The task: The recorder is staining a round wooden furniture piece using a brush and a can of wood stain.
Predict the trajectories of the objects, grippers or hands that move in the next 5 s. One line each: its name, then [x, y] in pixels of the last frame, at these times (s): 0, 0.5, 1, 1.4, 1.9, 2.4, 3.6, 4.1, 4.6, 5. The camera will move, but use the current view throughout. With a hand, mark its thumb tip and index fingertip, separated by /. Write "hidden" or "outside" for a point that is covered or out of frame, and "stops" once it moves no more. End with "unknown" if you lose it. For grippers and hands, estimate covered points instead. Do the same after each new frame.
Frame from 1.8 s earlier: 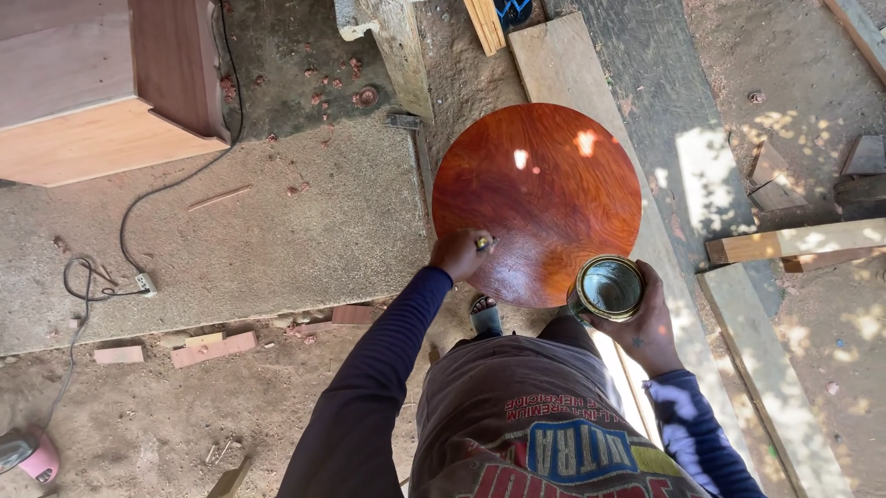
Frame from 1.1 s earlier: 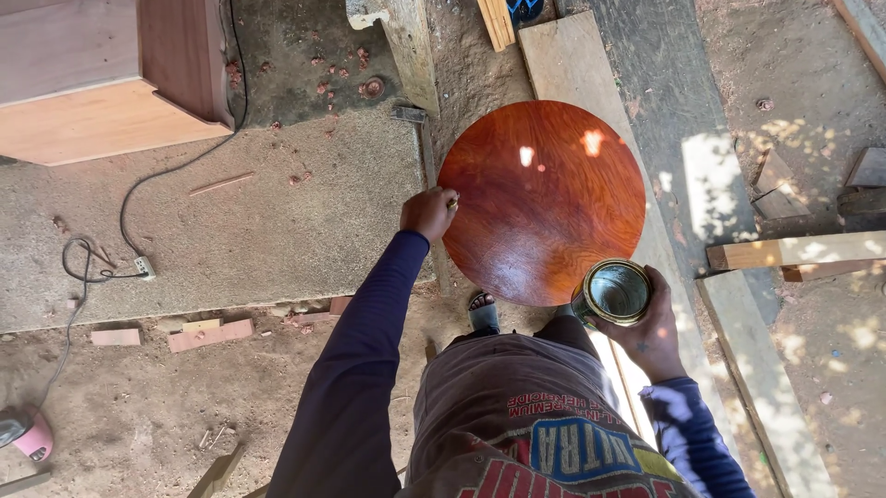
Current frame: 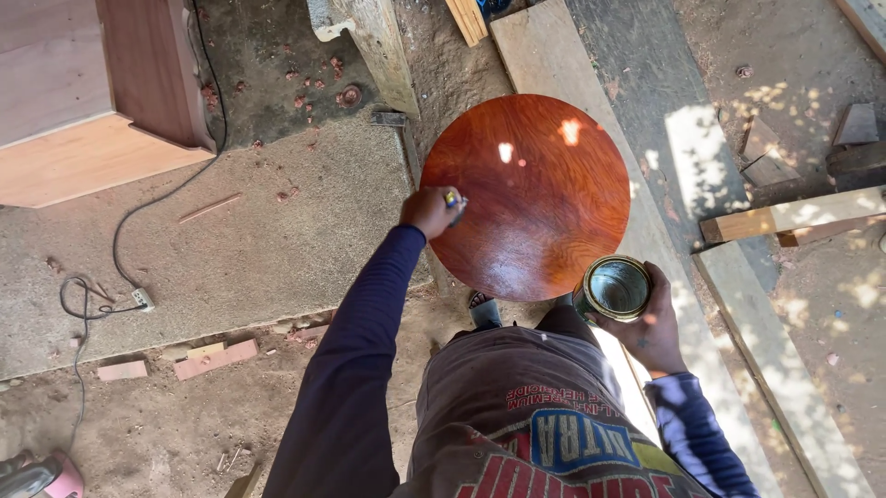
paintbrush with blue and yellow handle: [454, 201] [495, 259] [479, 250] [534, 269] [528, 265] [555, 257] [539, 256] [559, 271] [523, 268] [526, 286]
open metal can of wood stain: [613, 289] [608, 285] [609, 282] [634, 273] [644, 286] [642, 279] [642, 279] [642, 278] [649, 276] [650, 273]
left hand: [461, 202]/[458, 203] [493, 264]/[494, 255] [488, 251]/[483, 256] [544, 272]/[541, 269] [539, 267]/[538, 264] [565, 261]/[561, 262] [547, 260]/[545, 256] [567, 274]/[562, 272] [531, 272]/[527, 265] [536, 288]/[535, 285]
right hand: [592, 320]/[639, 265] [585, 314]/[639, 260] [586, 311]/[638, 258] [608, 300]/[675, 252] [614, 309]/[688, 267] [612, 302]/[685, 262] [610, 304]/[680, 259] [613, 302]/[683, 258] [617, 301]/[690, 258] [617, 295]/[690, 255]

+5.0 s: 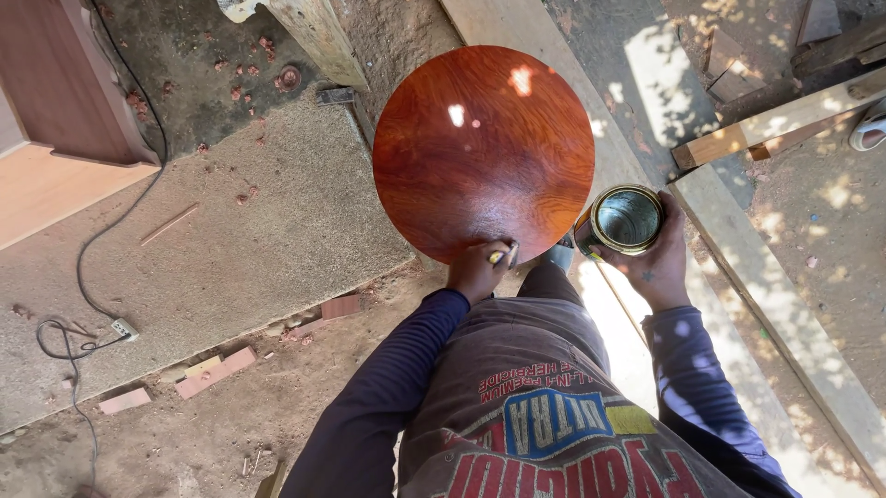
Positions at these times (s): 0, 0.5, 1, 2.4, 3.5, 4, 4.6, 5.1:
paintbrush with blue and yellow handle: [501, 256] [462, 248] [437, 246] [425, 221] [383, 174] [378, 172] [419, 187] [401, 183]
open metal can of wood stain: [622, 223] [609, 218] [606, 220] [597, 220] [592, 224] [609, 241] [596, 233] [592, 236]
left hand: [510, 256]/[510, 253] [475, 244]/[470, 247] [446, 244]/[443, 242] [428, 227]/[425, 212] [391, 174]/[388, 173] [391, 175]/[382, 168] [430, 189]/[429, 180] [399, 187]/[392, 174]
right hand: [592, 251]/[660, 197] [581, 248]/[645, 190] [581, 251]/[642, 192] [576, 253]/[633, 192] [571, 256]/[627, 194] [586, 271]/[648, 212] [573, 266]/[634, 205] [571, 268]/[628, 208]

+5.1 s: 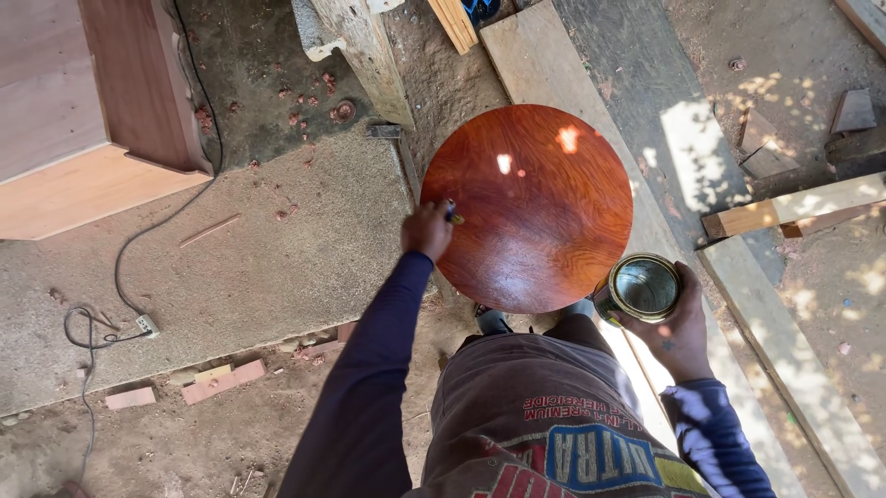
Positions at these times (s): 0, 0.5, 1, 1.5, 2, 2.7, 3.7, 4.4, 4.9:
paintbrush with blue and yellow handle: [451, 214] [498, 259] [427, 223] [490, 284] [523, 272] [511, 239] [533, 265] [448, 235] [469, 269]
open metal can of wood stain: [640, 289] [637, 289] [636, 295] [634, 279] [637, 260] [644, 274] [634, 261] stops
left hand: [449, 217]/[444, 205] [505, 265]/[504, 255] [437, 222]/[430, 204] [499, 278]/[494, 266] [535, 267]/[528, 261] [520, 237]/[519, 231] [527, 271]/[529, 250] [450, 231]/[447, 222] [480, 270]/[479, 265]
right hand: [615, 317]/[678, 267] [613, 317]/[671, 266] [613, 322]/[668, 271] [617, 309]/[661, 250] [625, 295]/[663, 231] [632, 304]/[667, 239] [620, 291]/[656, 226] stops

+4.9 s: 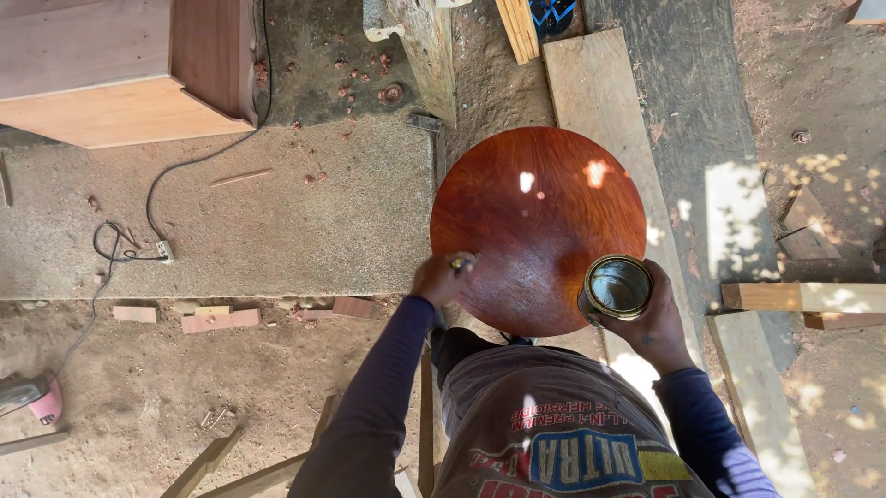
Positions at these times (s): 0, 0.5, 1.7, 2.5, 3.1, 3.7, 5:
paintbrush with blue and yellow handle: [461, 263] [451, 247] [438, 167] [509, 188] [496, 176] [496, 162] [484, 149]
left hand: [471, 266]/[471, 261] [449, 252]/[450, 235] [445, 172]/[446, 170] [518, 193]/[521, 194] [496, 177]/[494, 179] [504, 163]/[498, 170] [483, 150]/[481, 147]

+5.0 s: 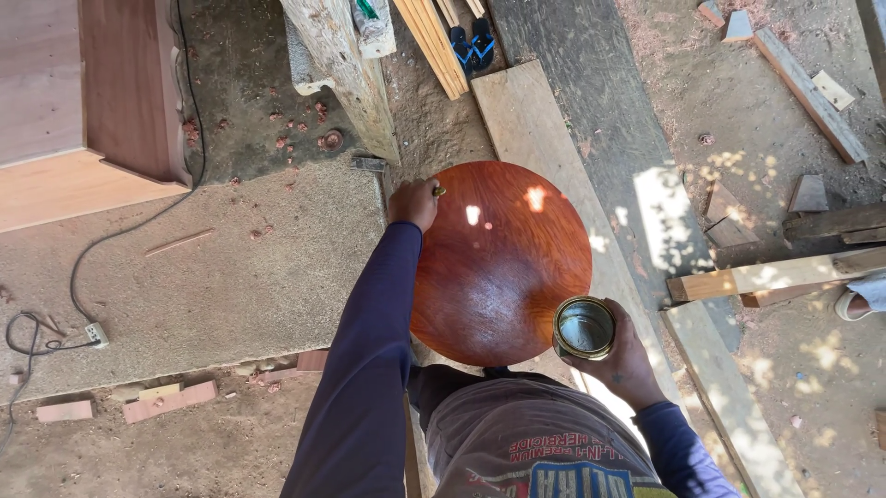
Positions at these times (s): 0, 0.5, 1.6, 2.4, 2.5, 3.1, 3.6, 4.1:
paintbrush with blue and yellow handle: [439, 191] [462, 214] [425, 226] [399, 227] [406, 233] [454, 307] [417, 269] [535, 355]
open metal can of wood stain: [584, 329] [577, 328] [570, 332] [569, 333] [570, 332] [567, 328] [558, 322] [567, 305]
left hand: [437, 192]/[435, 189] [469, 217]/[464, 221] [427, 222]/[426, 224] [407, 228]/[405, 223] [408, 231]/[407, 227] [467, 313]/[467, 302] [424, 268]/[421, 256] [548, 357]/[550, 335]
right hand: [565, 358]/[606, 300] [561, 360]/[597, 300] [557, 364]/[589, 301] [557, 366]/[587, 302] [557, 366]/[588, 302] [555, 362]/[585, 298] [543, 354]/[581, 290] [547, 339]/[602, 276]

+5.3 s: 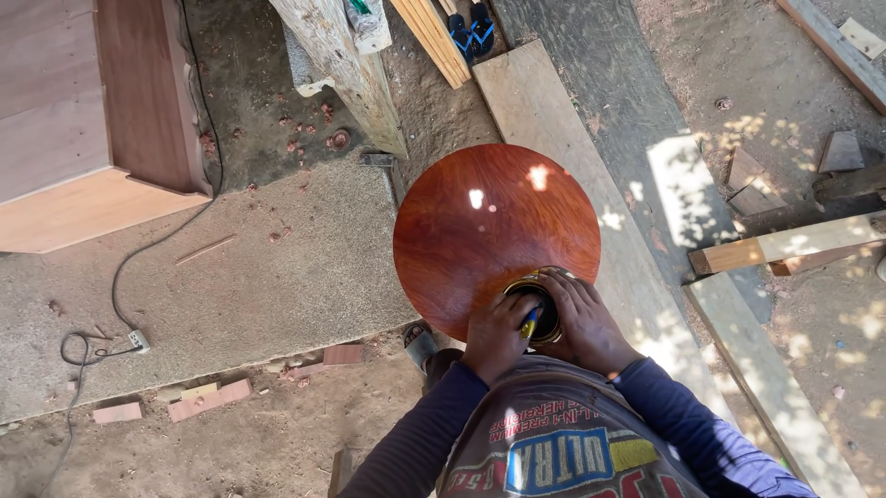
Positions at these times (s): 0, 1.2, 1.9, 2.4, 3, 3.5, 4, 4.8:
paintbrush with blue and yellow handle: [530, 322] [477, 305] [408, 276] [478, 330] [410, 292] [483, 346] [413, 281] [456, 254]
open metal can of wood stain: [536, 306] [561, 292] [576, 296] [574, 294] [575, 299] [577, 294] [578, 298] [592, 289]
left hand: [537, 313]/[537, 297] [488, 307]/[490, 296] [415, 276]/[413, 270] [482, 331]/[481, 323] [418, 287]/[415, 282] [490, 343]/[490, 336] [414, 279]/[412, 270] [465, 253]/[466, 253]
right hand: [534, 345]/[542, 274] [556, 326]/[576, 258] [565, 329]/[594, 265] [565, 328]/[594, 263] [565, 332]/[594, 268] [567, 329]/[596, 264] [567, 332]/[596, 267] [578, 324]/[615, 261]

